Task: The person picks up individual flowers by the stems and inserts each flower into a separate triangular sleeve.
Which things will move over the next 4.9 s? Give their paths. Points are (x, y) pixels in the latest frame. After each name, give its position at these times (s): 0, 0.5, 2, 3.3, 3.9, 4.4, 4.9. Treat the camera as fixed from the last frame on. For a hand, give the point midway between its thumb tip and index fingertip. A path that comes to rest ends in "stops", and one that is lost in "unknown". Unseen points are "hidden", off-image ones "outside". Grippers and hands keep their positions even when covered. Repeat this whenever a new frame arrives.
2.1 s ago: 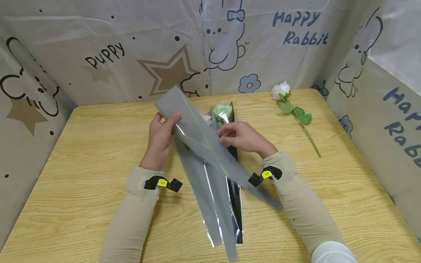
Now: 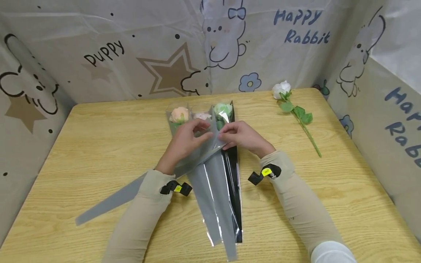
left hand: (206, 129) (207, 132) (207, 132) (202, 123) stops
right hand: (214, 137) (211, 137) (210, 131) (211, 127) (214, 126) (214, 126) (231, 114)

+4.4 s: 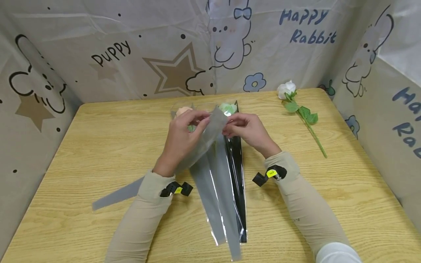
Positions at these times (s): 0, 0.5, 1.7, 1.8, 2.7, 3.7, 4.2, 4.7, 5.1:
gray translucent triangular sleeve: (187, 160) (185, 162) (183, 166) (182, 166) (184, 165) (185, 167) (187, 168) (188, 170) (189, 171)
white rose with green stem: (300, 113) (300, 113) (294, 106) (293, 106) (292, 106) (292, 90) (292, 88) stops
left hand: (205, 119) (206, 120) (206, 122) (205, 122) (207, 123) (209, 124) (212, 126) (215, 129) (216, 130)
right hand: (219, 125) (236, 114) (289, 100) (287, 102) (284, 100) (289, 79) unknown

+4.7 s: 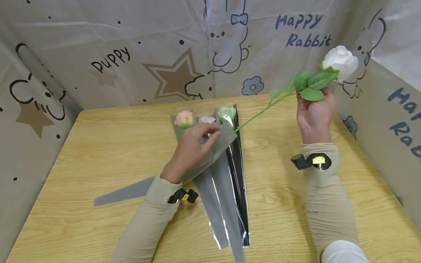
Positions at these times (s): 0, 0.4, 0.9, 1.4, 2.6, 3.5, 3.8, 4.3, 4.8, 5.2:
gray translucent triangular sleeve: (189, 174) (189, 174) (189, 174) (189, 173) (189, 172) (194, 163) (198, 162) (152, 170) stops
white rose with green stem: (289, 89) (289, 88) (271, 93) (254, 102) (232, 118) (231, 127) (231, 131) (230, 135) (227, 134) (223, 132)
left hand: (215, 132) (216, 133) (215, 132) (214, 130) (212, 126) (212, 125) (214, 126) (217, 129) (213, 126) (208, 122)

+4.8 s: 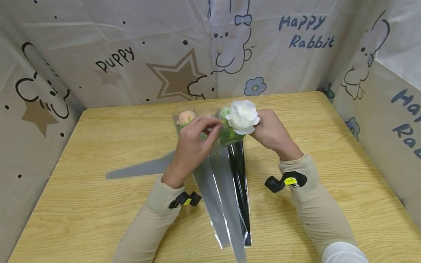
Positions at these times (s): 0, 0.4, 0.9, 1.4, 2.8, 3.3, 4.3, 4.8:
gray translucent triangular sleeve: (155, 167) (155, 166) (152, 174) (151, 174) (192, 171) (191, 172) (188, 163) (188, 161)
white rose with green stem: (230, 134) (226, 132) (223, 134) (219, 131) (215, 137) (213, 138) stops
left hand: (216, 125) (212, 121) (211, 121) (207, 118) (205, 116) (203, 117) (199, 117) (199, 117)
right hand: (237, 124) (246, 115) (240, 120) (236, 133) (218, 139) (217, 143) (226, 134) (228, 118)

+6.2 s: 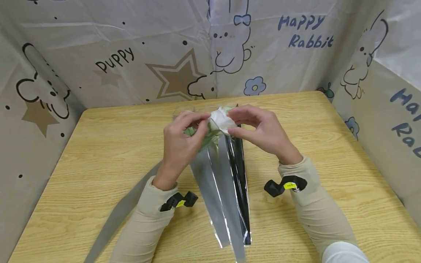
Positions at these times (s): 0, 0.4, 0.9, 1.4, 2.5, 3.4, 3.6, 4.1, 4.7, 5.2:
gray translucent triangular sleeve: (141, 186) (141, 186) (140, 187) (139, 186) (141, 182) (141, 183) (143, 177) (144, 179) (145, 182) (193, 165)
white rose with green stem: (209, 137) (210, 138) (210, 139) (209, 141) hidden (203, 147) (203, 145) (204, 149) (206, 142) (208, 137)
left hand: (204, 120) (205, 120) (206, 120) (206, 121) (210, 124) (199, 118) (199, 117) (201, 118) (199, 117) (197, 115)
right hand: (224, 124) (222, 128) (218, 132) (214, 136) (207, 146) (228, 125) (215, 141) (194, 159) (195, 144) (209, 125)

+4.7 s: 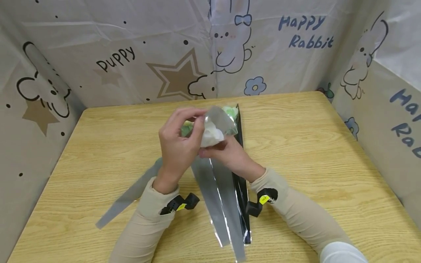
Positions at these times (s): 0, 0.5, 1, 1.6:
gray translucent triangular sleeve: (146, 181) (194, 164) (252, 135) (262, 157)
white rose with green stem: (207, 141) (209, 137) (269, 94) (261, 126)
left hand: (200, 116) (198, 114) (193, 124) (163, 133)
right hand: (195, 143) (210, 124) (266, 82) (257, 111)

